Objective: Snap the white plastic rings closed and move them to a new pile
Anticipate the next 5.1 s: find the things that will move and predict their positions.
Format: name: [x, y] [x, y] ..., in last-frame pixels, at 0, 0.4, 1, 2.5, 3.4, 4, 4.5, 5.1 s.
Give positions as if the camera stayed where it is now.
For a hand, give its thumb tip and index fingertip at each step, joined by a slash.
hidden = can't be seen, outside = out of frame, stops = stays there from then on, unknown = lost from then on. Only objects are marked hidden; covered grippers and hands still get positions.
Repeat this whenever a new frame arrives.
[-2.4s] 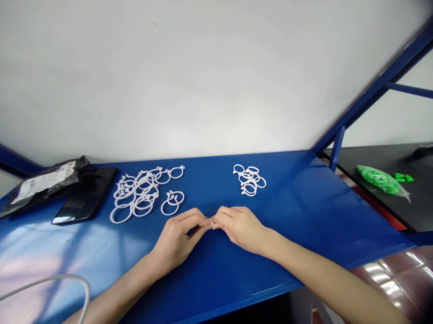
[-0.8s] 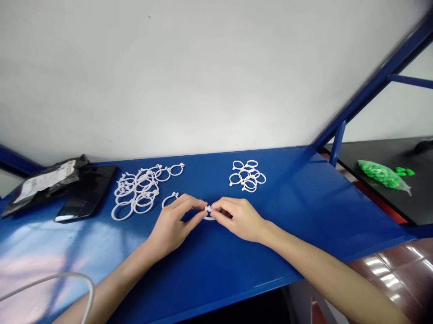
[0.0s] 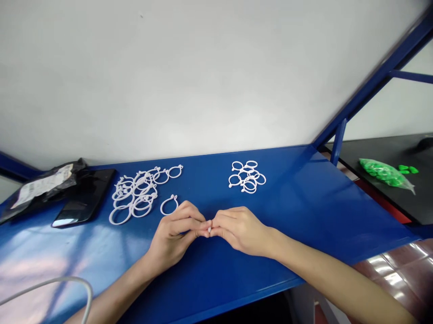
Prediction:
white plastic ring: [210, 229] [232, 184] hidden hidden hidden hidden hidden hidden
white plastic ring: [175, 172] [175, 172] [178, 172] [212, 219] [250, 187] [250, 187] [250, 187] hidden
white plastic ring: [169, 206] [169, 206] [169, 206] [169, 206] [205, 215] [208, 215] [209, 218] [238, 181]
white plastic ring: [161, 177] [161, 177] [161, 177] [161, 177] [161, 177] [161, 177] [161, 177] [193, 198]
left hand: [208, 225]/[211, 232] [196, 203]/[199, 197] [186, 172]/[181, 176] [209, 217]/[209, 222] [200, 208]/[202, 206] [209, 215]/[209, 216] [212, 214]/[209, 222] [192, 203]/[201, 199]
right hand: [210, 229]/[209, 236] [229, 187]/[230, 188] [222, 202]/[222, 196] [211, 218]/[212, 222] [209, 218]/[207, 212] [211, 216]/[209, 220] [211, 218]/[208, 226] [235, 180]/[233, 179]

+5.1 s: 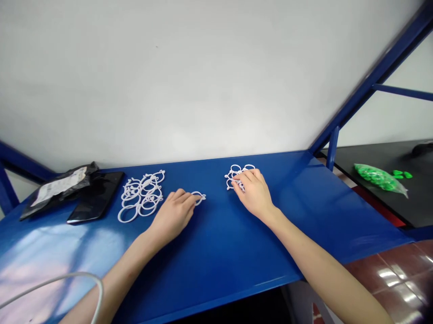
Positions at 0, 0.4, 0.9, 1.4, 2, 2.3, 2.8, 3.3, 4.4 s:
white plastic ring: [196, 198] [209, 210] [209, 207] [213, 210] [213, 216] [216, 196] [231, 183] hidden hidden
white plastic ring: hidden hidden hidden hidden hidden hidden [154, 174] [210, 204] [212, 215]
left hand: [194, 203]/[202, 200] [203, 208]/[208, 212] [205, 210]/[210, 211] [210, 213]/[214, 212] [213, 220]/[217, 222] [179, 185]/[183, 182] [159, 179]/[159, 182] [208, 215]/[213, 217] [209, 215]/[213, 218]
right hand: [234, 182]/[232, 181] [215, 203]/[208, 206] [211, 212]/[211, 211] [211, 216]/[212, 216] [211, 220]/[215, 227] [216, 201]/[219, 201] [230, 187]/[229, 184] [213, 203]/[217, 213] [212, 216]/[211, 219]

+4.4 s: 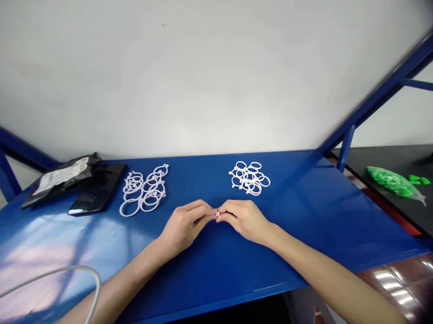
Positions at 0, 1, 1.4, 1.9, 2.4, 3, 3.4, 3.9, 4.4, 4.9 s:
white plastic ring: [217, 214] [245, 180] hidden hidden hidden hidden hidden hidden hidden hidden
white plastic ring: hidden [155, 181] [194, 189] [217, 210] [216, 213] [219, 217] [224, 194] [240, 182] hidden hidden
left hand: [214, 214]/[218, 217] [159, 181]/[157, 177] [191, 191]/[193, 188] [213, 209]/[213, 213] [213, 211]/[216, 212] [216, 218]/[219, 224] [194, 194]/[198, 188] [164, 192]/[167, 191] [211, 209]/[212, 211] [214, 213]/[216, 216]
right hand: [217, 215]/[216, 219] [245, 183]/[245, 178] [219, 205]/[217, 193] [224, 207]/[215, 208] [216, 213]/[216, 215] [219, 217]/[219, 224] [224, 197]/[224, 200] [236, 184]/[234, 182] [215, 213]/[213, 212] [216, 214]/[216, 217]

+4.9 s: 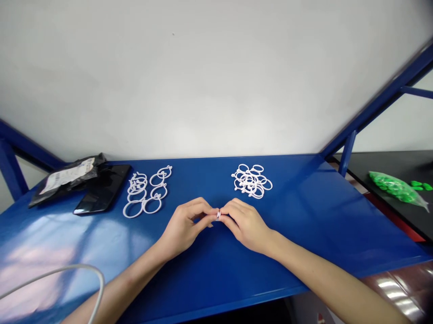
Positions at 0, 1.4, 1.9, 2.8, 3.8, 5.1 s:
white plastic ring: [219, 215] [242, 183] hidden hidden hidden hidden
white plastic ring: [152, 205] hidden [215, 223] [218, 217] [253, 183] hidden
white plastic ring: [159, 193] [159, 193] [159, 193] [159, 193] hidden [217, 215]
left hand: [218, 215]/[219, 218] [155, 193]/[161, 191] [208, 216]/[217, 213] [218, 218]/[216, 221] [170, 188]/[165, 184] [214, 215]/[215, 217]
right hand: [220, 216]/[219, 219] [237, 188]/[235, 184] [215, 218]/[217, 219] [220, 217]/[218, 222] [248, 179]/[248, 177] [218, 216]/[216, 218]

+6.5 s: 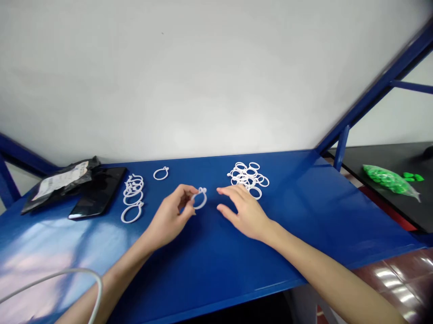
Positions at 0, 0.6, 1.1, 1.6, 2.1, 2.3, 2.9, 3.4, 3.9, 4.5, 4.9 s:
white plastic ring: [198, 200] [214, 211] [214, 214] [216, 219] [217, 222] [216, 219] [218, 218] [226, 192] [243, 181] hidden hidden
white plastic ring: [160, 174] [160, 174] [160, 174] [160, 174] [160, 174] [160, 174] [160, 174] [160, 174] [178, 189] [191, 198] [214, 209]
left hand: [195, 199]/[197, 196] [210, 210]/[211, 210] [211, 213]/[213, 213] [214, 222]/[218, 225] [213, 222]/[218, 227] [212, 220]/[217, 223] [217, 220]/[222, 222] [193, 192]/[196, 180] [183, 192]/[184, 184] [193, 199]/[199, 195] [212, 210]/[211, 210]
right hand: [219, 204]/[215, 191] [217, 207]/[215, 216] [215, 212]/[212, 215] [218, 219]/[218, 225] [219, 219]/[219, 225] [218, 218]/[218, 224] [217, 218]/[220, 224] [225, 195]/[224, 197] [244, 178]/[243, 179] [235, 186]/[233, 183] [216, 212]/[213, 210]

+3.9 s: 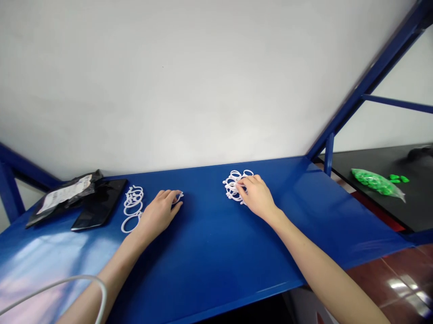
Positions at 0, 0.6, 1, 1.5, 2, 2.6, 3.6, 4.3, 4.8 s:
white plastic ring: [176, 198] [188, 206] [208, 214] [208, 217] [204, 213] [229, 191] hidden hidden hidden
white plastic ring: hidden hidden hidden hidden hidden [140, 188] [209, 220] [210, 227] [237, 184]
left hand: [180, 200]/[182, 194] [190, 207]/[196, 203] [207, 216]/[207, 217] [208, 219]/[210, 221] [196, 208]/[201, 205] [147, 189]/[150, 185] [207, 218]/[208, 217] [208, 229]/[215, 231] [152, 194]/[143, 190]
right hand: [238, 185]/[237, 186] [229, 193]/[228, 190] [211, 218]/[208, 217] [210, 220]/[210, 224] [211, 213]/[211, 215] [228, 194]/[226, 190] [211, 216]/[210, 218] [210, 227]/[211, 232] [233, 188]/[232, 188]

